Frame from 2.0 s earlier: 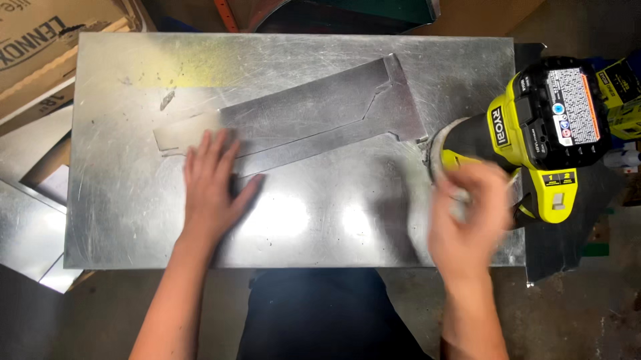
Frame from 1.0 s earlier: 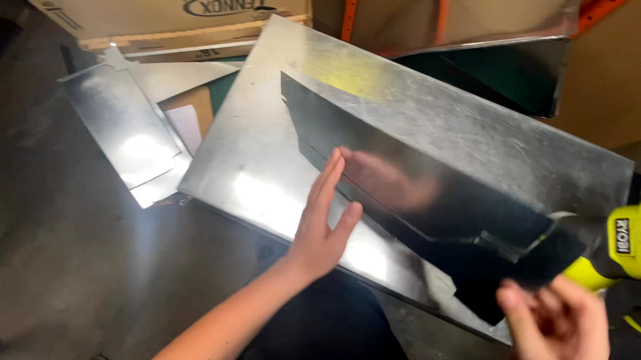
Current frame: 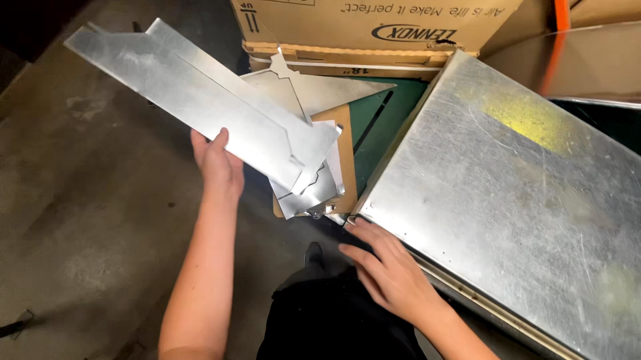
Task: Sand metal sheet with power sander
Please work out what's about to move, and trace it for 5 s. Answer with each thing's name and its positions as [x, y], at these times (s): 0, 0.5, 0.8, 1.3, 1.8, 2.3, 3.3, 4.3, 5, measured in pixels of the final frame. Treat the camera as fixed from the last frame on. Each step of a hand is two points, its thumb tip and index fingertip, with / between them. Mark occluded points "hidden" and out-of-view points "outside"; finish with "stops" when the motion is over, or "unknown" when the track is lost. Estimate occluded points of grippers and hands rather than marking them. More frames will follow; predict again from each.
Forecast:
long narrow metal sheet: [212, 105] [260, 111] [254, 111] stops
curved pointed metal sheet: outside outside outside outside outside outside outside [600, 124] [542, 191]
left hand: [226, 132]/[206, 113] [278, 139]/[266, 133] [265, 153]/[254, 143] [393, 207]/[397, 188] [505, 252]/[513, 237] [526, 247]/[534, 235] outside [513, 142]/[517, 146] [493, 201]/[475, 208]
right hand: [358, 263]/[343, 247] [342, 265]/[330, 253] [348, 264]/[337, 250] [426, 302]/[414, 291] outside outside outside [582, 269]/[597, 264] outside

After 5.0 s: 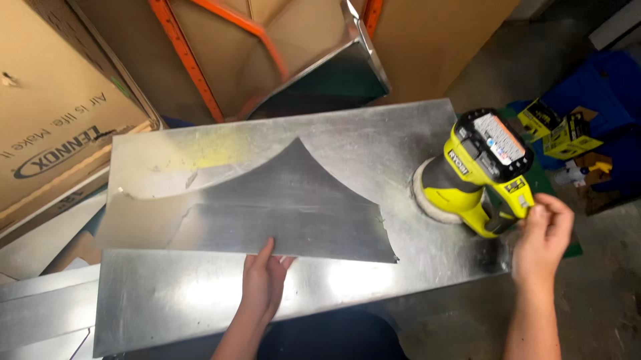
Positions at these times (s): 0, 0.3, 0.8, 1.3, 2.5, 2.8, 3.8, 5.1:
curved pointed metal sheet: [285, 212] [296, 219] [292, 214] [277, 211] [201, 244] stops
yellow-green Ryobi power sander: [473, 172] [473, 171] [473, 167] [452, 177] [375, 184] [361, 180] [348, 189] [305, 160]
left hand: [272, 238]/[263, 255] [289, 270]/[292, 291] [292, 249]/[293, 220] [272, 237]/[267, 206] [186, 257]/[168, 226] [186, 257]/[169, 226] [185, 257]/[169, 227] [190, 254]/[169, 228]
right hand: [539, 208]/[539, 199] [530, 198]/[512, 202] [520, 203]/[489, 205] [519, 235]/[480, 224] [409, 225]/[407, 228] [388, 212]/[398, 221] [377, 227]/[389, 234] [328, 182]/[335, 191]

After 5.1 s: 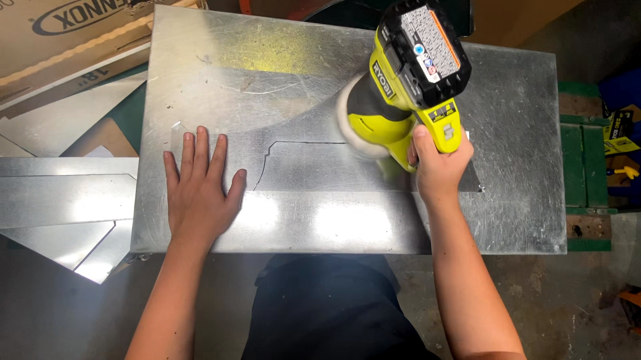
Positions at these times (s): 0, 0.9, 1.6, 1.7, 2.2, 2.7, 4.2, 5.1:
yellow-green Ryobi power sander: [401, 90] [394, 97] [356, 112] [350, 113] [302, 121] [263, 128] [275, 126] [322, 124]
left hand: [245, 171]/[223, 137] [244, 171]/[222, 137] [245, 169]/[223, 137] [244, 169]/[223, 137] [173, 173]/[172, 148] [153, 179]/[133, 153] [153, 183]/[129, 155] [250, 176]/[238, 152]
right hand: [418, 124]/[422, 136] [405, 134]/[413, 145] [377, 159]/[388, 162] [368, 160]/[380, 163] [320, 168]/[334, 174] [285, 172]/[297, 179] [294, 173]/[306, 173] [345, 172]/[354, 168]

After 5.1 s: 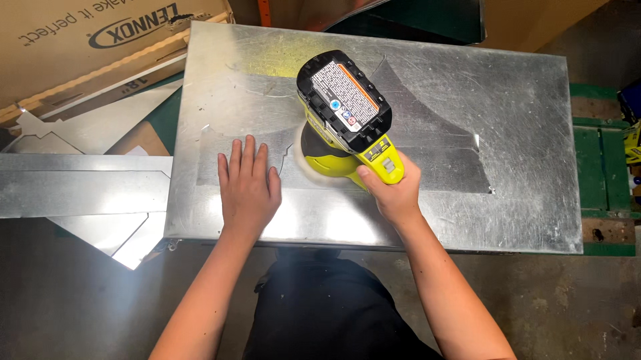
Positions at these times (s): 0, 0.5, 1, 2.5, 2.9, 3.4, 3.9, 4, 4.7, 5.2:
yellow-green Ryobi power sander: [340, 122] [376, 126] [448, 134] [458, 115] [440, 79] [429, 60] [419, 98] [418, 101] [380, 131] [355, 119]
left hand: [274, 170]/[264, 148] [286, 172]/[266, 148] [295, 174]/[266, 147] [297, 175]/[268, 146] [298, 175]/[268, 147] [298, 174]/[267, 146] [298, 174]/[268, 146] [298, 174]/[268, 146] [208, 164]/[182, 142] [204, 177]/[173, 141]
right hand: [361, 167]/[370, 164] [394, 171]/[404, 172] [490, 177]/[463, 187] [500, 144]/[473, 160] [478, 103]/[453, 122] [463, 77]/[440, 99] [455, 126]/[436, 145] [452, 133]/[433, 150] [419, 165]/[410, 177] [392, 151]/[386, 162]

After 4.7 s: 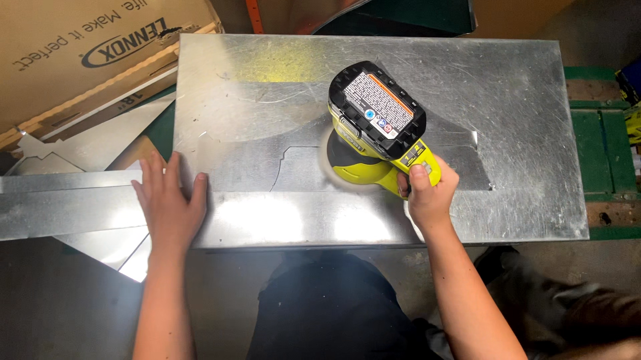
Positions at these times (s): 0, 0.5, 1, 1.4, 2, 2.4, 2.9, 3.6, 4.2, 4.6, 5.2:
yellow-green Ryobi power sander: [371, 130] [345, 120] [302, 130] [253, 139] [217, 136] [217, 138] [276, 136] [354, 131] [437, 146] [475, 147] [486, 132]
left hand: [203, 175]/[176, 155] [199, 187]/[167, 155] [192, 195]/[165, 154] [190, 196]/[164, 154] [190, 195]/[164, 155] [191, 195]/[164, 154] [192, 193]/[166, 154] [269, 184]/[259, 160] stops
right hand: [412, 162]/[404, 174] [383, 149]/[379, 161] [342, 159]/[344, 172] [295, 165]/[303, 174] [261, 155]/[267, 163] [265, 158]/[272, 165] [318, 162]/[322, 175] [391, 161]/[388, 179] [483, 181]/[462, 189] [522, 187]/[497, 192] [531, 170]/[506, 181]

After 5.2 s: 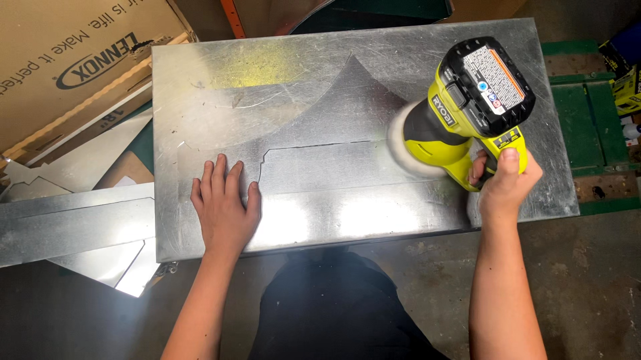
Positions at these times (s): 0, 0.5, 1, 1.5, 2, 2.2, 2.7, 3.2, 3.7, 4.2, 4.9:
yellow-green Ryobi power sander: [461, 115] [456, 105] [399, 95] [364, 64] [374, 89] [380, 104] [333, 129] [283, 135] [231, 143] [214, 149] [303, 131]
left hand: [252, 186]/[240, 164] [252, 187]/[240, 165] [255, 186]/[240, 165] [254, 183]/[239, 163] [254, 183]/[239, 163] [253, 185]/[239, 163] [246, 185]/[237, 165] [175, 191]/[146, 170] [163, 198]/[138, 168] stops
right hand: [507, 149]/[486, 162] [492, 140]/[477, 155] [440, 119]/[429, 140] [404, 79]/[391, 97] [416, 115]/[406, 132] [419, 132]/[411, 149] [376, 158]/[373, 171] [324, 162]/[324, 172] [274, 169]/[278, 176] [259, 168]/[266, 176] [345, 163]/[342, 168]

